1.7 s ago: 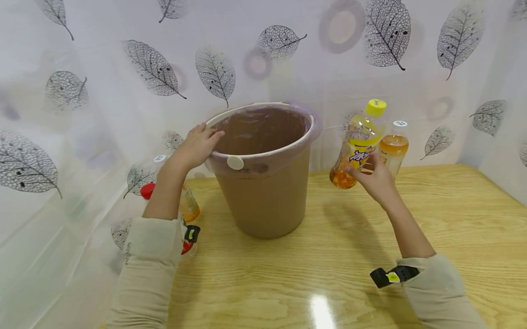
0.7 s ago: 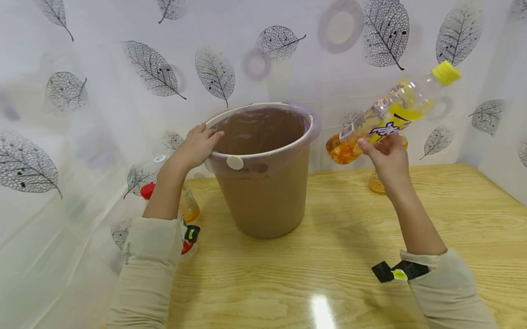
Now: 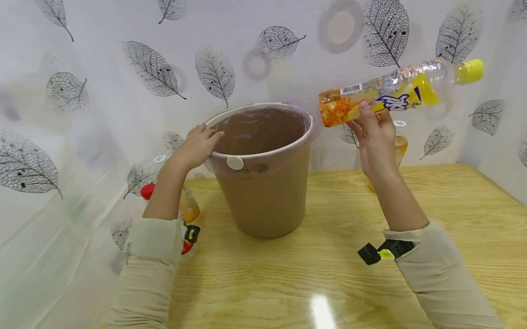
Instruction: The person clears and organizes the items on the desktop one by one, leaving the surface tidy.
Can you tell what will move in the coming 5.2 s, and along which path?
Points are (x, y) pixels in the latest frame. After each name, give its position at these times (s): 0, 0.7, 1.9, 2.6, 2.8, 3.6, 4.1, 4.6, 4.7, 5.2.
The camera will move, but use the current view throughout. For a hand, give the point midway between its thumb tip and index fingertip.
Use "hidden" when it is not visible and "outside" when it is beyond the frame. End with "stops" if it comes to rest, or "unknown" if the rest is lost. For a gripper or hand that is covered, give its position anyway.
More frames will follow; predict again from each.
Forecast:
clear bottle with yellow cap and label: (395, 93) (345, 89) (313, 100) hidden hidden hidden hidden hidden hidden hidden
right hand: (364, 99) (326, 97) (305, 107) (310, 109) (312, 109) (355, 121) (380, 130) (400, 143) (402, 146) (405, 154)

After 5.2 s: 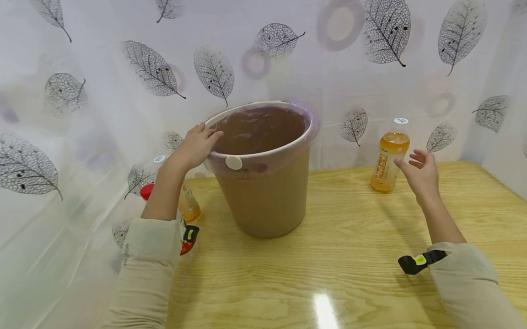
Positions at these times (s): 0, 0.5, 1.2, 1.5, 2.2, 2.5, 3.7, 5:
orange-labeled bottle with white cap: (390, 157) (391, 157) (392, 158) (393, 157) (388, 152) (386, 149) (379, 137) (373, 107)
right hand: (407, 153) (395, 158) (393, 161) (394, 161) (391, 159) (389, 158) (384, 149) (378, 123)

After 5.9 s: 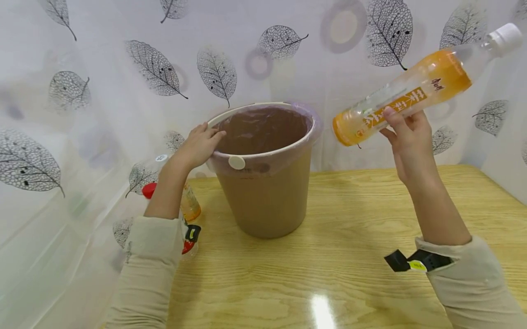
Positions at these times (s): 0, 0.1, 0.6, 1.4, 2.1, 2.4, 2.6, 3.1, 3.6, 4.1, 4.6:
orange-labeled bottle with white cap: (416, 90) (415, 89) (390, 79) (346, 83) (321, 87) (313, 90) (301, 110) hidden hidden hidden hidden
right hand: (388, 101) (388, 98) (365, 86) (328, 88) (310, 99) (305, 103) (305, 104) (306, 103) (297, 112) (292, 120) (290, 124)

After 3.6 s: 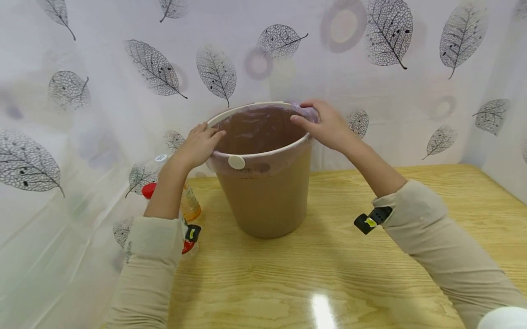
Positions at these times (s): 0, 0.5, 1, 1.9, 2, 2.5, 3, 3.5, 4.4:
clear water bottle with red cap and label: (148, 190) (148, 190) (148, 190) (148, 190) (148, 190) (148, 190) (148, 190) (148, 190) (172, 223)
right hand: (297, 111) (292, 120) (290, 124) (283, 128) (282, 129) (282, 130) stops

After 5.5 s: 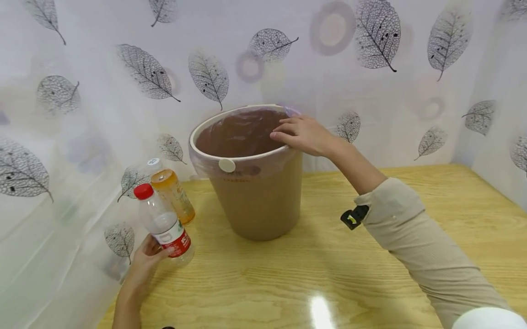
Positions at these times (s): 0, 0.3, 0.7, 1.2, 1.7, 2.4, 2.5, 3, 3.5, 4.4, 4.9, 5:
clear water bottle with red cap and label: (165, 225) (169, 223) (170, 221) (173, 216) (172, 210) (167, 197) (165, 193) (160, 181) (153, 171) (127, 129) (114, 109) (113, 109)
left hand: (167, 236) (169, 236) (171, 233) (173, 228) (173, 222) (171, 212) (171, 209) (166, 196) (161, 185) (143, 148) (138, 130) (139, 127)

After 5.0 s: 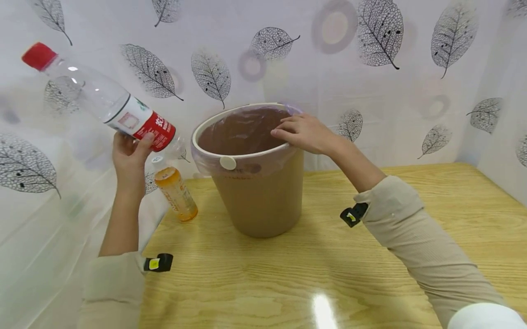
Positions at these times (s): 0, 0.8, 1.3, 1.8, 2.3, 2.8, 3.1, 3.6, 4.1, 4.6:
clear water bottle with red cap and label: (116, 108) (139, 103) (161, 107) (232, 147) hidden hidden hidden hidden hidden hidden
left hand: (142, 126) (164, 112) (181, 117) (186, 118) (180, 125) (152, 150) (150, 165) (162, 182) (171, 189) (171, 190)

